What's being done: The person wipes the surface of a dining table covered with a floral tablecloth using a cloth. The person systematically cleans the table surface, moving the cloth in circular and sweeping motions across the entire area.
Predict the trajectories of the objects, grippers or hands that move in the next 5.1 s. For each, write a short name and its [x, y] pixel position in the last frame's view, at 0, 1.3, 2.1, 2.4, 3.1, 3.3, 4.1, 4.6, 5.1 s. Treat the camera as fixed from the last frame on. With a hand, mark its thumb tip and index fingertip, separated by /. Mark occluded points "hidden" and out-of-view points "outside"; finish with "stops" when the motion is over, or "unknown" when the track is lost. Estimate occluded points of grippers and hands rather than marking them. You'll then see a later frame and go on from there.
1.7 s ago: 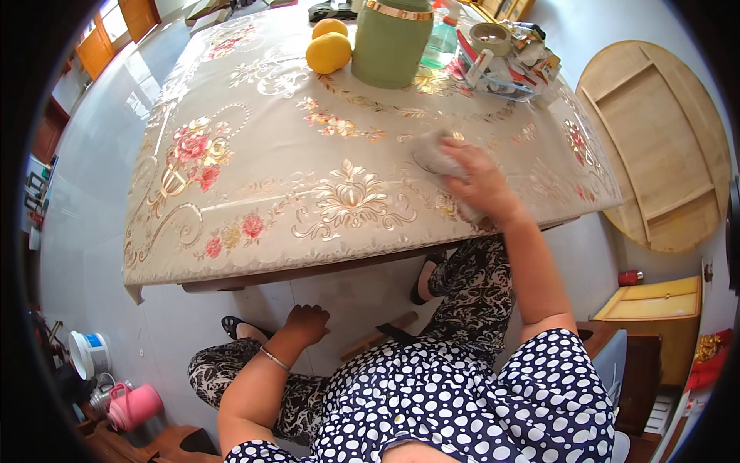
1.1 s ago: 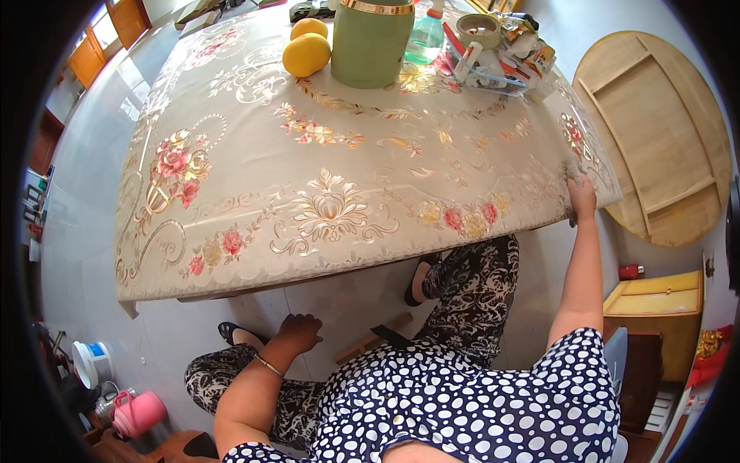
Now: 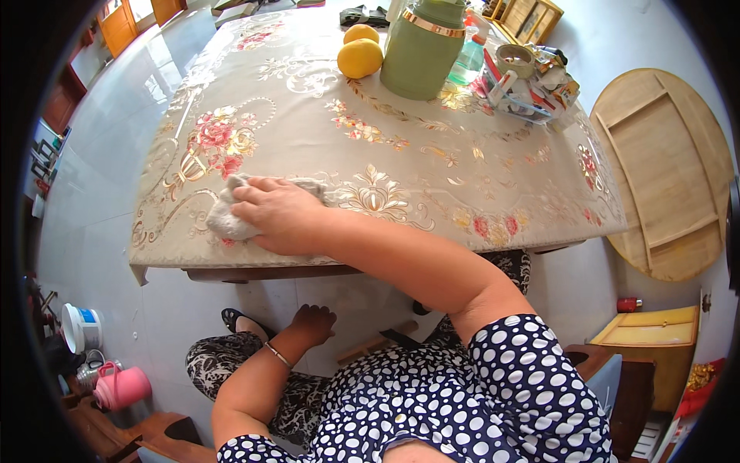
light grey cleaning cloth: [245, 208] [561, 177] [360, 114] [302, 96] [171, 171] [239, 123] [552, 189] [433, 174] [244, 171]
right hand: [261, 236]/[241, 207] [559, 183]/[567, 173] [365, 131]/[370, 106] [297, 108]/[306, 87] [185, 188]/[179, 166] [247, 141]/[246, 116] [548, 198]/[553, 184] [440, 192]/[440, 162] [258, 194]/[247, 164]

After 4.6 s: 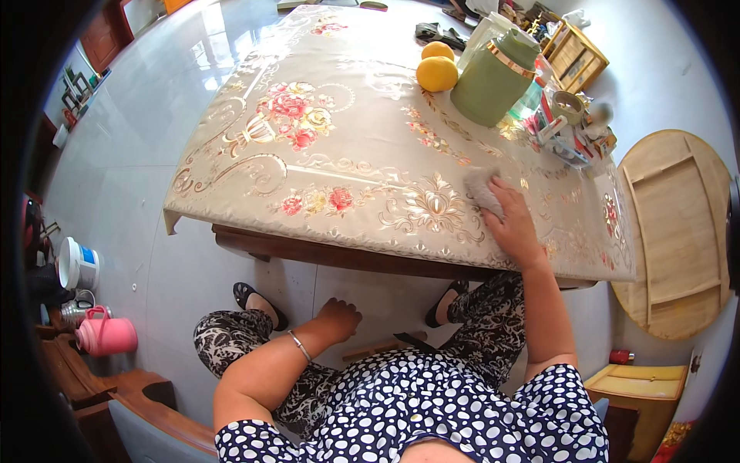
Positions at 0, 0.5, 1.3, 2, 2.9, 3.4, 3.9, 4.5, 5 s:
light grey cleaning cloth: [484, 193] [312, 148] [240, 104] [232, 136] [561, 221] [407, 181] [217, 161] [372, 208] [583, 240]
left hand: [351, 335]/[351, 321] [355, 334]/[355, 323] [375, 335]/[372, 330] [361, 322]/[359, 315] [354, 329]/[353, 319] stops
right hand: [487, 211]/[493, 184] [322, 174]/[316, 142] [234, 109]/[239, 89] [245, 156]/[239, 130] [557, 227]/[564, 215] [417, 203]/[414, 170] [226, 181]/[221, 154] [386, 233]/[377, 196] [576, 247]/[583, 236]

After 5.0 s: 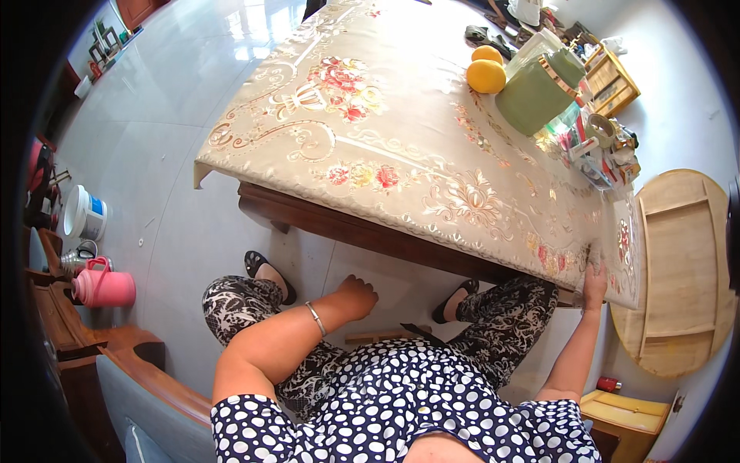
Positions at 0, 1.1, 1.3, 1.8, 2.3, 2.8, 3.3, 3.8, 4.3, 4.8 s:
light grey cleaning cloth: [594, 257] [302, 144] [240, 138] [252, 181] [455, 248] [498, 261] [405, 228] [250, 182] [259, 185] [440, 229]
left hand: [364, 313]/[365, 301] [369, 315]/[369, 309] [371, 311]/[373, 307] [374, 299]/[376, 295] [366, 312]/[366, 299] [361, 319]/[361, 306] [364, 320]/[364, 307] [366, 311]/[366, 307] [366, 304]/[371, 290] [361, 314]/[361, 300]
right hand: [587, 263]/[595, 253] [313, 169]/[303, 136] [248, 160]/[240, 133] [266, 201]/[244, 186] [470, 269]/[455, 253] [507, 276]/[498, 264] [423, 255]/[405, 236] [260, 206]/[243, 190] [273, 209]/[251, 190] [456, 265]/[449, 228]

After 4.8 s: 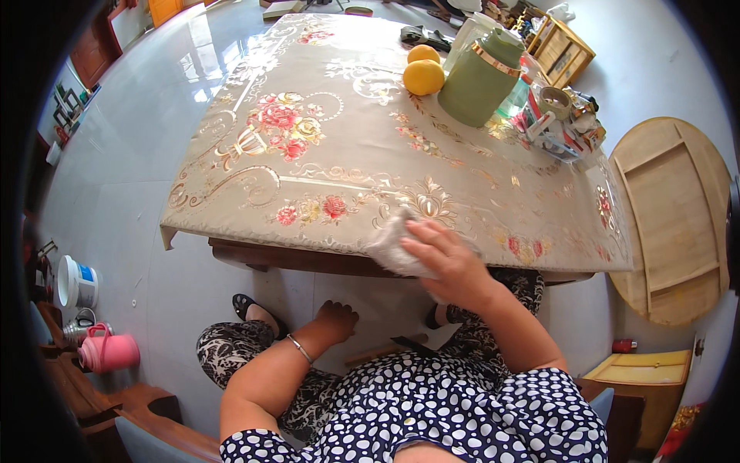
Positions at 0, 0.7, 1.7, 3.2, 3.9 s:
light grey cleaning cloth: [402, 244] [568, 219] [239, 217] [446, 220] [452, 211]
left hand: [352, 335]/[349, 322] [350, 339]/[348, 325] [358, 330]/[356, 318] [367, 386]/[369, 383] [303, 356]/[307, 357]
right hand: [426, 276]/[409, 242] [565, 230]/[571, 214] [254, 233]/[234, 207] [463, 240]/[452, 210] [469, 231]/[459, 202]

